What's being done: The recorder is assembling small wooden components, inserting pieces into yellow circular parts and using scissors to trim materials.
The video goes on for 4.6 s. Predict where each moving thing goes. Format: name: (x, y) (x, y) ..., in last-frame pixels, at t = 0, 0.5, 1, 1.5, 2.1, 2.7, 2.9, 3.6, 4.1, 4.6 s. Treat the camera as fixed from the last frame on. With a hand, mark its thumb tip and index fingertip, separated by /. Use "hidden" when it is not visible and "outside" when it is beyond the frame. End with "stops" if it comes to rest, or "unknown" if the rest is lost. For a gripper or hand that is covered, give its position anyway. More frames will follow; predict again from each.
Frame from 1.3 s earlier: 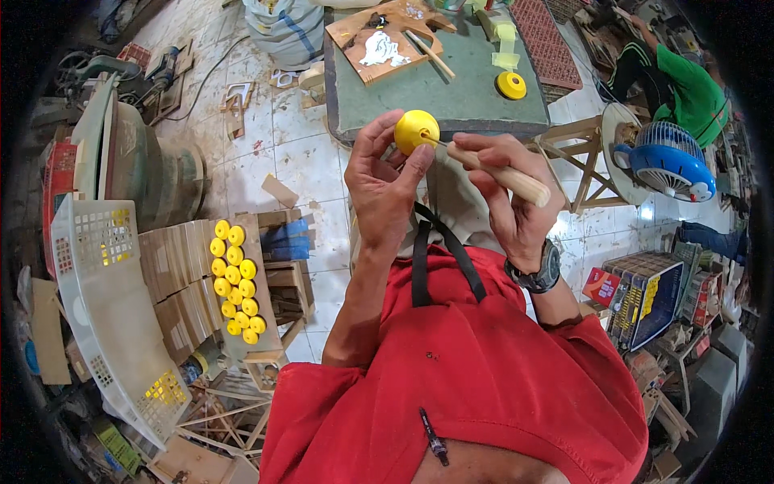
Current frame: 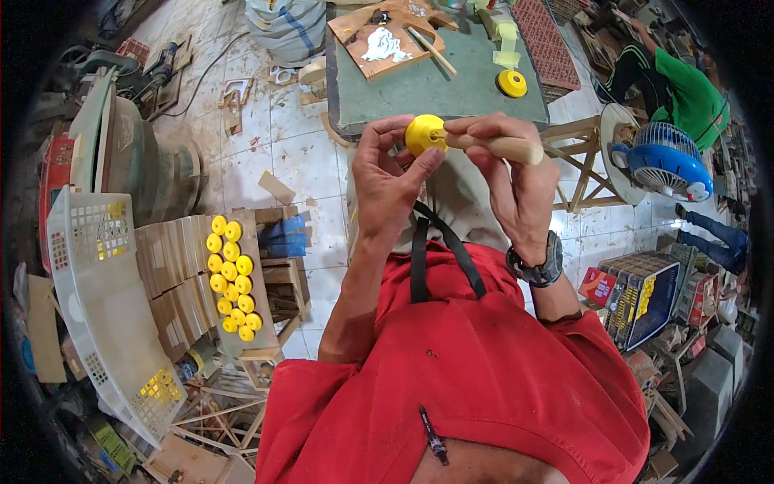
left hand: (439, 152)/(411, 120) (434, 150)/(410, 119) (428, 143)/(409, 118) (431, 143)/(411, 118) (433, 145)/(418, 117) (424, 146)/(410, 119) (425, 147)/(410, 117) (428, 148)/(411, 117) (424, 147)/(406, 117) (417, 145)/(403, 116)

